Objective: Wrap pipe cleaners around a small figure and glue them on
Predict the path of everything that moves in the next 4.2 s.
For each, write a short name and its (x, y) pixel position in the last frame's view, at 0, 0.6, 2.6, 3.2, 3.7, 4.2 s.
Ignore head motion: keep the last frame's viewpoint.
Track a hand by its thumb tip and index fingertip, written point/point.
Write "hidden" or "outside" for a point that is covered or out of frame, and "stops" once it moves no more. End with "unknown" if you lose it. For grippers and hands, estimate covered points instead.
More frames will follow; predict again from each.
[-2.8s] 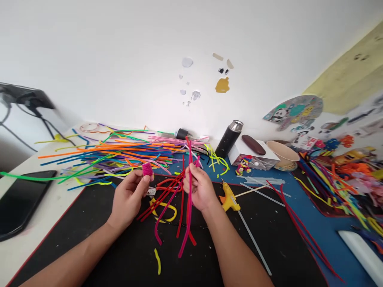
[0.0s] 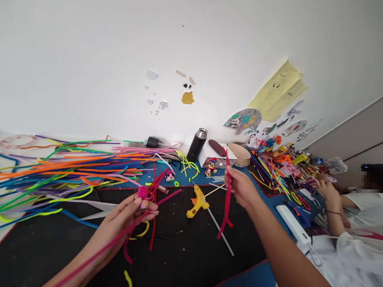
small pink-wrapped figure: (143, 195) (139, 188) hidden hidden (135, 179) (132, 182)
single magenta pipe cleaner: (117, 239) (123, 220) hidden hidden (86, 210) (99, 208)
bunch of red and magenta pipe cleaners: (229, 191) (242, 204) (261, 222) (274, 193) stops
long red pipe cleaners: (253, 211) (253, 211) (264, 218) (276, 192) stops
left hand: (144, 197)/(148, 202) (145, 193)/(143, 196) unknown
right hand: (227, 165)/(227, 174) (245, 191)/(248, 194) (261, 202)/(266, 213) (265, 182)/(260, 189) (195, 187)/(197, 199) (146, 190)/(144, 188)

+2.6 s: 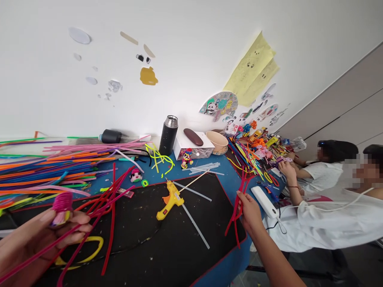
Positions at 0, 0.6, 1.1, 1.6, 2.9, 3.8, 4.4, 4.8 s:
small pink-wrapped figure: hidden hidden (59, 194) (60, 197) (14, 196) (21, 196) (42, 202) (40, 203)
single magenta pipe cleaner: hidden hidden outside outside (69, 203) (81, 202) (90, 206) (98, 198)
bunch of red and magenta pipe cleaners: (238, 206) (250, 176) (250, 176) (250, 176) (250, 176) hidden hidden hidden
long red pipe cleaners: (241, 203) (252, 176) (252, 176) (252, 176) (252, 176) hidden hidden hidden
right hand: (237, 190)/(241, 200) (240, 169)/(236, 176) (158, 189)/(164, 202) (80, 207)/(81, 203) (104, 201)/(107, 197) (109, 197)/(107, 201) (89, 215)/(88, 206) (126, 177)/(121, 185)

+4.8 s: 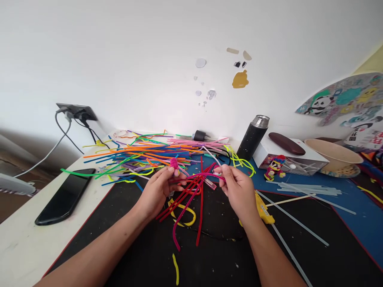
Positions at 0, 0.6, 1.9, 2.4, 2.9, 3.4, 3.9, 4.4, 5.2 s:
small pink-wrapped figure: (175, 166) (186, 176) (196, 186) (198, 184) (197, 184) (193, 180) (193, 181) (193, 180) (176, 168)
single magenta pipe cleaner: (200, 175) (205, 184) (208, 167) (213, 164) (210, 163) (194, 165) (192, 166) (192, 165) (200, 157)
left hand: (176, 167)/(178, 174) (189, 179)/(189, 188) (200, 193)/(196, 199) (197, 197)/(197, 187) (197, 195)/(196, 188) (194, 187)/(193, 185) (194, 185)/(193, 186) (193, 187)/(193, 174) (182, 173)/(177, 161)
right hand: (222, 165)/(213, 172) (199, 183)/(194, 185) (197, 181)/(195, 186) (202, 177)/(196, 180) (201, 178)/(195, 180) (197, 180)/(194, 180) (193, 183)/(191, 183) (192, 184)/(191, 187) (216, 169)/(211, 171)

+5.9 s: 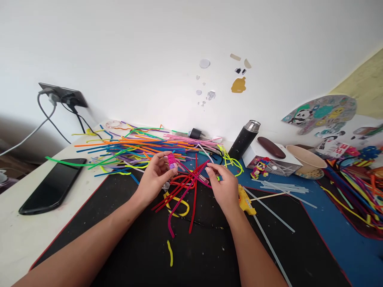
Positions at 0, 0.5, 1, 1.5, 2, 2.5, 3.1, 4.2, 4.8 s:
small pink-wrapped figure: (172, 161) (172, 161) (181, 167) (177, 169) (176, 170) (191, 184) (179, 165) (172, 160) (176, 164)
yellow hot glue gun: (245, 201) (245, 201) (245, 203) (247, 206) (251, 212) (218, 184) (201, 155) (193, 146) (198, 150)
single magenta pipe cleaner: (200, 180) (211, 189) (225, 190) stops
left hand: (178, 167)/(173, 155) (179, 166)/(172, 154) (187, 174)/(182, 159) (183, 175)/(177, 162) (182, 174)/(177, 162) (192, 192)/(196, 179) (174, 167)/(182, 163) (164, 161)/(176, 156) (169, 165)/(178, 159)
right hand: (208, 167)/(206, 166) (220, 171)/(228, 187) (237, 218)/(233, 205) (237, 222)/(236, 223) (236, 225)/(235, 219) (206, 209)/(205, 197) (185, 179)/(190, 170) (190, 161)/(198, 171) (192, 163)/(198, 171)

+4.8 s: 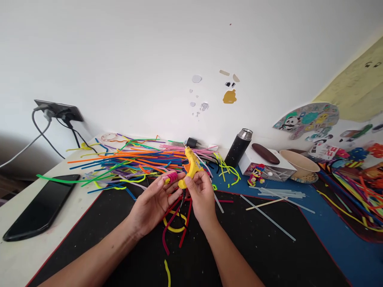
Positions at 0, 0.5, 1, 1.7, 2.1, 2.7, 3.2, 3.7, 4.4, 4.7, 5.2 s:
small pink-wrapped figure: (171, 178) (173, 180) (173, 182) (172, 181) (174, 184) (177, 190) (164, 174) (160, 171) stops
yellow hot glue gun: (192, 163) (193, 165) (193, 166) (191, 167) (199, 174) (211, 170) (201, 174) (189, 182) (186, 185) stops
left hand: (164, 179)/(174, 172) (167, 181)/(175, 174) (167, 183)/(176, 176) (165, 182)/(176, 176) (167, 187)/(176, 180) (176, 195)/(181, 183) (169, 181)/(164, 166) (165, 177)/(159, 162) (162, 176)/(158, 161) stops
right hand: (187, 176)/(194, 183) (185, 179)/(194, 184) (183, 180)/(192, 185) (186, 178)/(194, 186) (186, 178)/(181, 179) (203, 170)/(199, 172) (198, 175)/(191, 191) (184, 184)/(186, 208) (178, 188)/(178, 204) stops

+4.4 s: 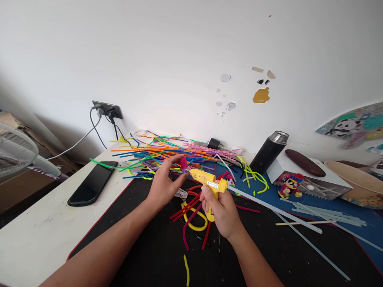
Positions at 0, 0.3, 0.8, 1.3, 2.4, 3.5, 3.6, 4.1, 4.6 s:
small pink-wrapped figure: (184, 165) (184, 165) (184, 165) (183, 164) (184, 165) (187, 167) (188, 168) (190, 171) (189, 172)
yellow hot glue gun: (210, 183) (209, 183) (209, 183) (210, 182) (211, 182) (235, 175) (240, 182) (262, 212) (260, 213)
left hand: (186, 172)/(183, 157) (186, 172)/(184, 157) (186, 172)/(184, 157) (186, 171)/(184, 156) (186, 171)/(183, 157) (190, 174)/(185, 160) (191, 175)/(186, 161) (192, 177)/(189, 163) (192, 178)/(189, 164)
right hand: (203, 185)/(201, 202) (203, 185)/(201, 200) (203, 184)/(202, 201) (204, 184)/(203, 201) (205, 183)/(203, 200) (239, 173)/(217, 178) (245, 179)/(222, 181) (266, 206)/(246, 209) (258, 209)/(244, 214)

